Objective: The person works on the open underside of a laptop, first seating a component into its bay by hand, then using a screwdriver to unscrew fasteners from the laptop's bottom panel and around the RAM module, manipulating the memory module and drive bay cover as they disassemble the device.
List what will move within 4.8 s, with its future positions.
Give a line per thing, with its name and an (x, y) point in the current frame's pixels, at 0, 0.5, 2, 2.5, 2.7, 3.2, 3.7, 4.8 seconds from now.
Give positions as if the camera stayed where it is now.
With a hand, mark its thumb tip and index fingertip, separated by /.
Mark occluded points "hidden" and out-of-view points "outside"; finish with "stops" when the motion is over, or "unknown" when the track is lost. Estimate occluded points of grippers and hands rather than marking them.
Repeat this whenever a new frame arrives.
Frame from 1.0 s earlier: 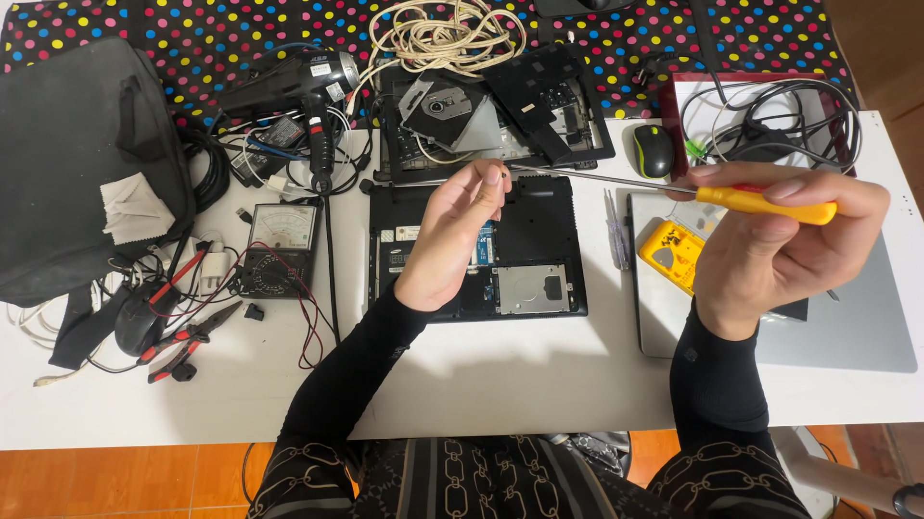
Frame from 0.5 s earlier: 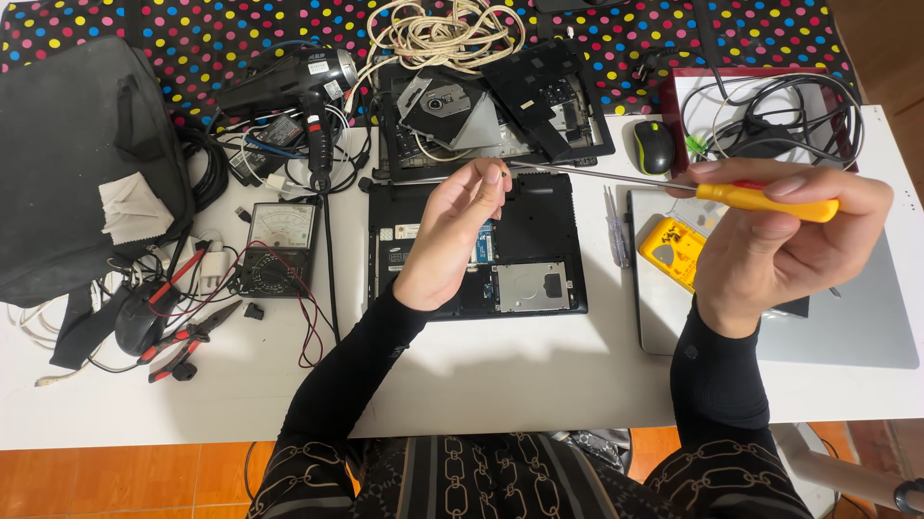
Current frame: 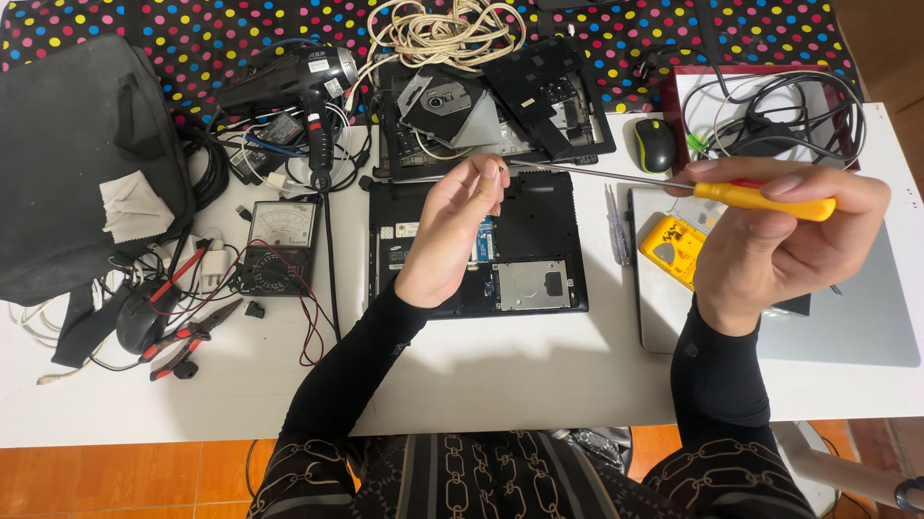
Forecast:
yellow-handled screwdriver: (700, 189) (699, 191) (698, 202) (682, 199) (675, 202) (693, 192) (701, 184) (627, 172)
tiny black screw: (502, 169) (501, 167) (500, 166) (502, 166) (502, 166) (518, 179) (527, 190) (527, 226)
left hand: (494, 169)/(507, 186) (490, 166)/(503, 188) (489, 167)/(505, 179) (490, 170)/(507, 176) (492, 169)/(508, 180) (510, 178)/(521, 189) (521, 188)/(528, 194) (524, 229)/(517, 225)
right hand: (775, 220)/(785, 191) (772, 225)/(782, 191) (768, 236)/(770, 201) (743, 233)/(762, 200) (731, 236)/(755, 202) (751, 218)/(778, 184) (763, 185)/(782, 168) (660, 177)/(659, 163)

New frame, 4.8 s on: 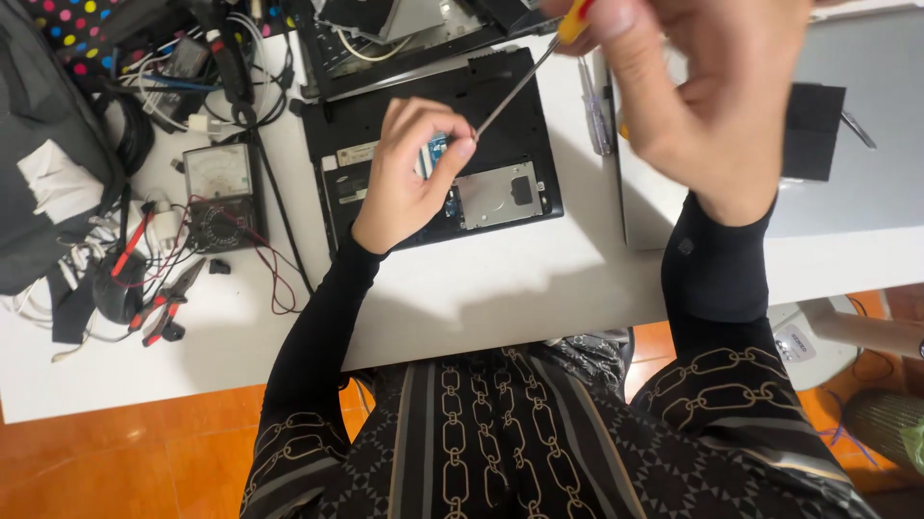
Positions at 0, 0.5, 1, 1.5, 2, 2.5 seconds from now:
yellow-handled screwdriver: (557, 42) (465, 129) (456, 157) (456, 165) (456, 174) (488, 197)
left hand: (471, 141)/(463, 136) (471, 211)/(463, 202) (469, 226)/(462, 219) (472, 231)/(465, 219) (470, 232)/(464, 225) (468, 237)/(463, 229)
right hand: (601, 42)/(601, 20) (455, 147)/(443, 100) (449, 173)/(444, 134) (450, 183)/(447, 151) (454, 198)/(447, 155) (490, 197)/(485, 156)

